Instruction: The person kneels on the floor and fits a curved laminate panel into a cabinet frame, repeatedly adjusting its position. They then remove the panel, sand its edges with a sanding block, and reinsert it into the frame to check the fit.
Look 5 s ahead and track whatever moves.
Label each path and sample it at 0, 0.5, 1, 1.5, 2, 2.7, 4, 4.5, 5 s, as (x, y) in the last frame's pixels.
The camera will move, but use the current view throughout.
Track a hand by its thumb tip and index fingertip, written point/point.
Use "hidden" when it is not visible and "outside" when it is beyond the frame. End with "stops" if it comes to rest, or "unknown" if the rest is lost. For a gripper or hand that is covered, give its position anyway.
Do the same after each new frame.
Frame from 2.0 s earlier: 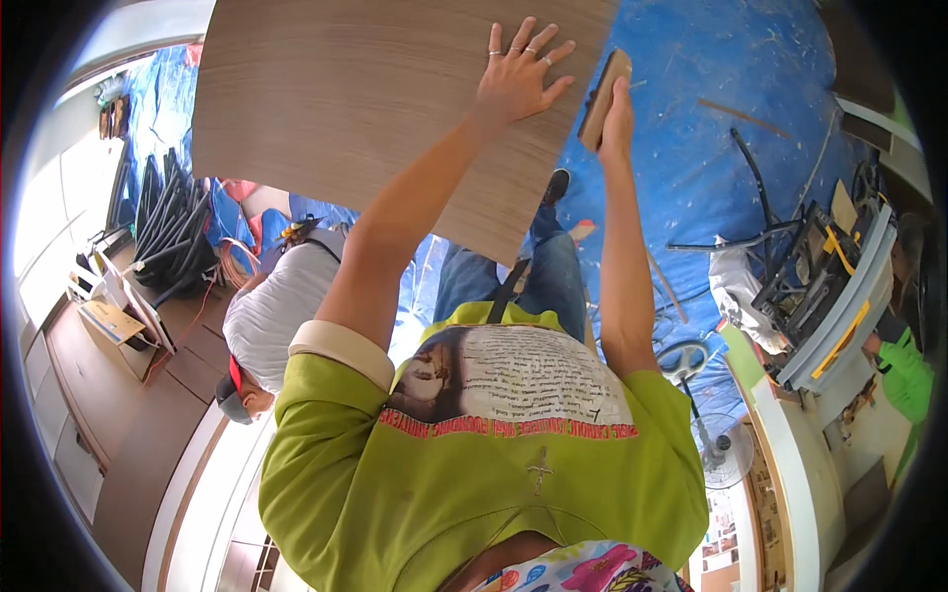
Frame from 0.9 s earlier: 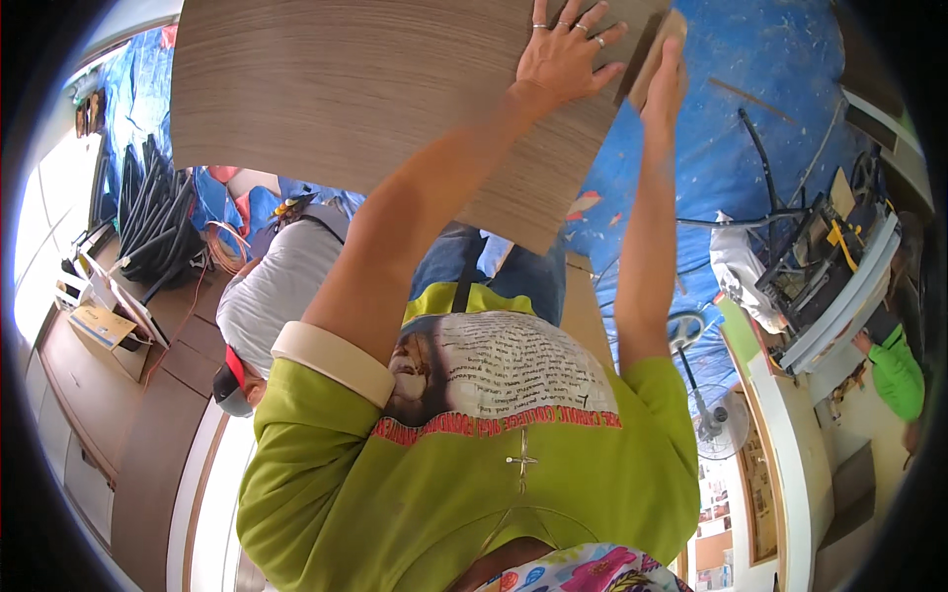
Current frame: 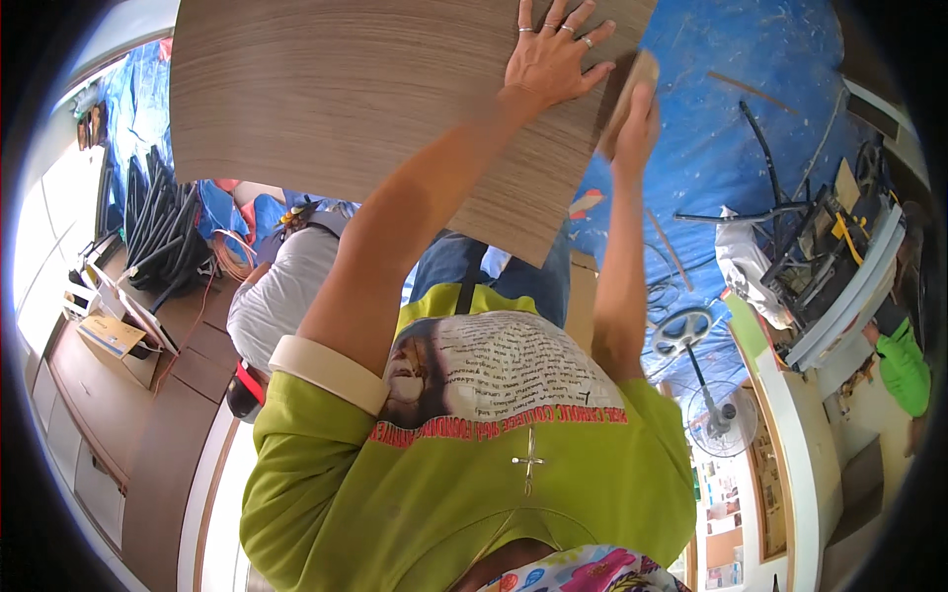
wooden hand plane: (630, 104) (613, 139) (614, 134) (615, 126) (620, 112) (632, 88) (596, 167) (591, 180) (585, 186)
right hand: (641, 87)/(633, 78) (630, 120)/(622, 111) (627, 116)/(621, 109) (628, 108)/(624, 102) (634, 95)/(626, 90) (640, 73)/(635, 68) (608, 148)/(605, 138) (604, 152)/(606, 141) (600, 154)/(604, 143)

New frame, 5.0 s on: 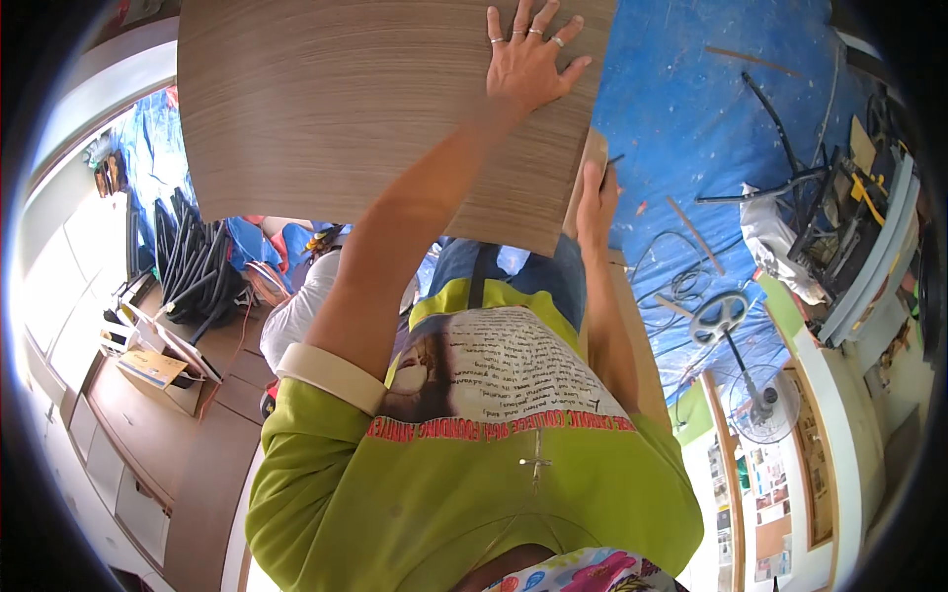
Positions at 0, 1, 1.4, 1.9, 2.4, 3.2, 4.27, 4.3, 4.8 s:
wooden hand plane: (587, 182) (583, 191) (599, 117) (616, 53) (619, 48) (575, 218) (564, 247) (563, 255) (611, 61)
right hand: (594, 148)/(600, 136) (585, 173)/(597, 155) (596, 105)/(605, 92) (634, 7)/(627, 6) (631, 28)/(630, 28) (578, 206)/(586, 189) (572, 222)/(578, 205) (567, 245)/(572, 227) (614, 44)/(615, 42)

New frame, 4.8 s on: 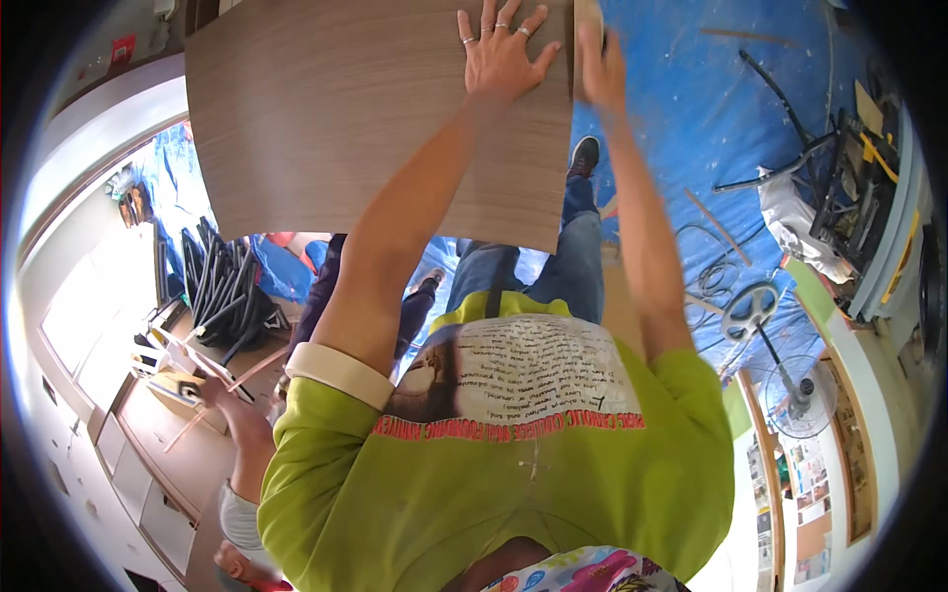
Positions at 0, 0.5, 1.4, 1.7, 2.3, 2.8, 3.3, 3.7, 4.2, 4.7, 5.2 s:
brown wood-grain laminate panel: (378, 101) (378, 101) (378, 101) (378, 101) (378, 101) (378, 101) (378, 101) (378, 101) (378, 101) (354, 104) (362, 109)
wooden hand plane: (588, 47) (592, 47) (568, 268) (619, 228) (635, 222) (660, 213) (679, 265) (665, 250) (425, 233) (411, 243) (396, 238)
left hand: (558, 45)/(544, 5) (561, 44)/(550, 3) (559, 45)/(547, 7) (558, 43)/(544, 7) (647, 162)/(673, 182) (694, 174)/(712, 179) (674, 326)/(706, 280) (672, 285)/(701, 227) (434, 238)/(430, 205) (421, 247)/(411, 217) (409, 247)/(401, 215)
right hand: (586, 29)/(591, 29) (588, 27)/(592, 32) (565, 260)/(580, 243) (603, 236)/(644, 218) (614, 240)/(658, 232) (660, 261)/(665, 251) (635, 245)/(640, 229) (632, 175)/(619, 155) (627, 100)/(619, 95) (580, 61)/(575, 75) (583, 55)/(592, 43)

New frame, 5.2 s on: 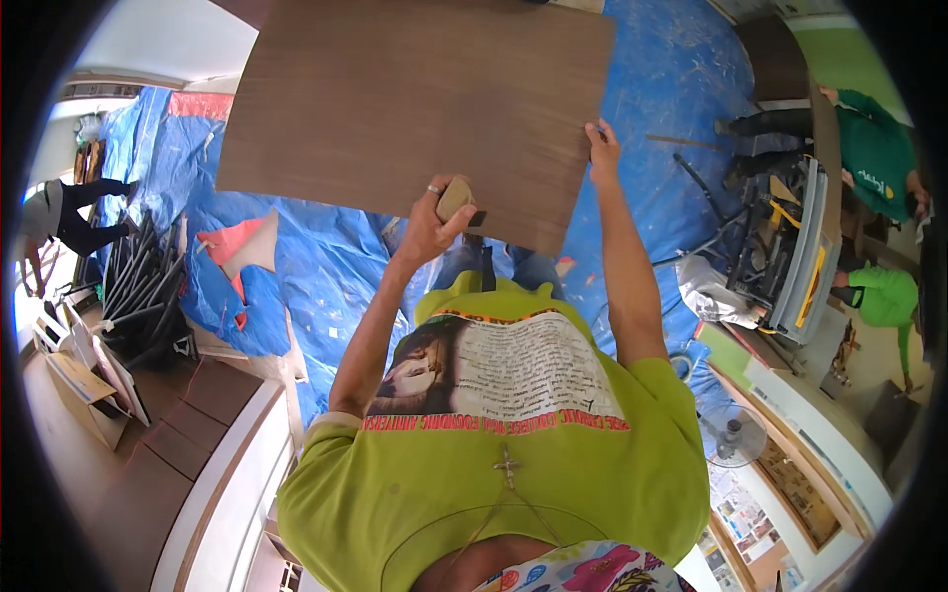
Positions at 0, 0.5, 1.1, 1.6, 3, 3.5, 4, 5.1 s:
brown wood-grain laminate panel: (422, 111) (431, 120) (738, 209) (858, 343) (767, 25) outside outside (880, 99)
wooden hand plane: (456, 203) (427, 204) (467, 181) (622, 225) (713, 1) outside outside (828, 44)
left hand: (472, 208)/(463, 187) (438, 204)/(431, 183) (479, 179)/(483, 155) (638, 227)/(640, 205) outside outside outside (833, 49)/(831, 53)
right hand: (589, 123)/(592, 118) (601, 114)/(602, 108) (860, 271)/(868, 266) (903, 364)/(915, 348) (790, 50)/(790, 50) (773, 6)/(773, 10) (809, 25)/(811, 32) unknown

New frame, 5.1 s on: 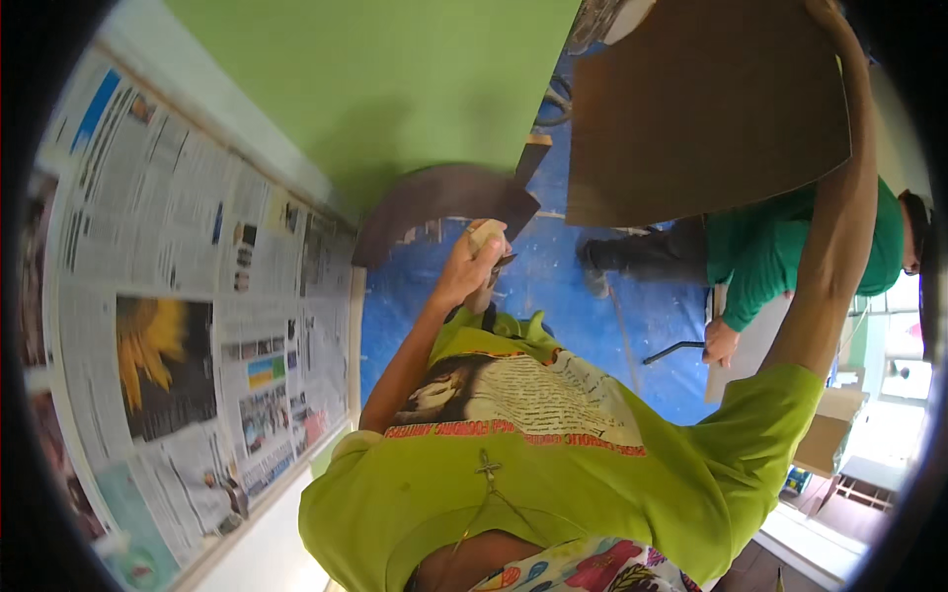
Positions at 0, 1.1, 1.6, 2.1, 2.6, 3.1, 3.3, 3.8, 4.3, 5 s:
brown wood-grain laminate panel: (704, 111) outside outside outside outside outside (468, 5) (453, 8) (437, 5) (420, 7)
wooden hand plane: (486, 255) (604, 9) (577, 5) outside outside outside outside outside outside outside
left hand: (501, 241)/(502, 230) (587, 26)/(577, 22) (567, 18)/(559, 18) outside outside outside outside outside outside (380, 9)/(371, 10)
right hand: (793, 39)/(796, 26) outside outside outside outside outside outside (468, 1)/(460, 1) outside outside

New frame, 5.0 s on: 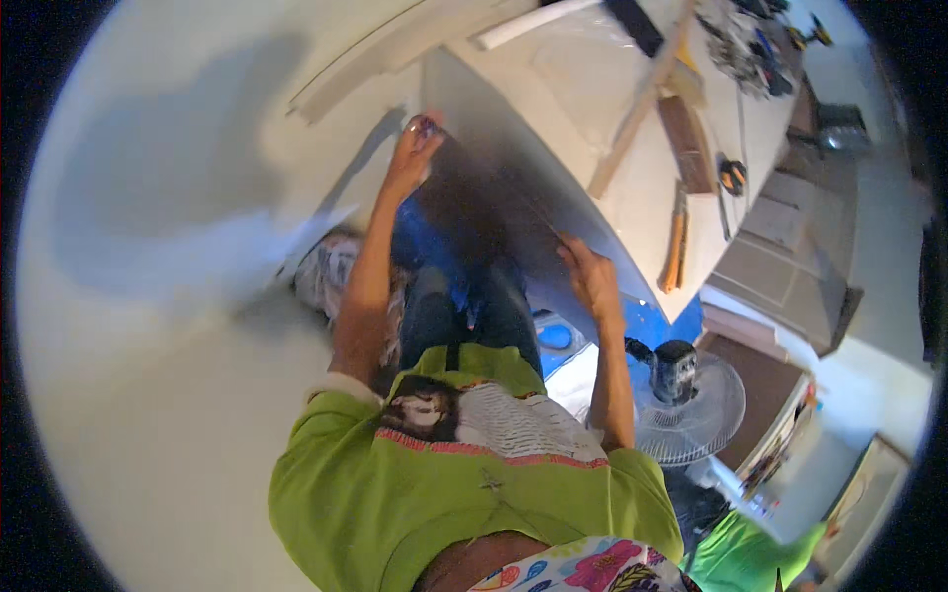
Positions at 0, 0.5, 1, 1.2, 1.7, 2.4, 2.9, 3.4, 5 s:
brown wood-grain laminate panel: (489, 222) (494, 200) (488, 180) (501, 173) (513, 184) (515, 181) (516, 176) (518, 173) (513, 182)
left hand: (443, 134)/(433, 114) (436, 117)/(434, 113) (431, 92)/(418, 87) (437, 82)/(424, 73) (436, 64)/(415, 53) (478, 68)/(443, 44) (480, 67)/(439, 43) (486, 63)/(446, 38) (498, 75)/(438, 44)
right hand: (568, 255)/(565, 237) (582, 281)/(589, 279) (617, 308)/(621, 308) (638, 316)/(640, 316) (667, 302)/(678, 299) (671, 309)/(683, 303) (679, 308)/(690, 304) (680, 308)/(692, 304) (669, 307)/(679, 305)

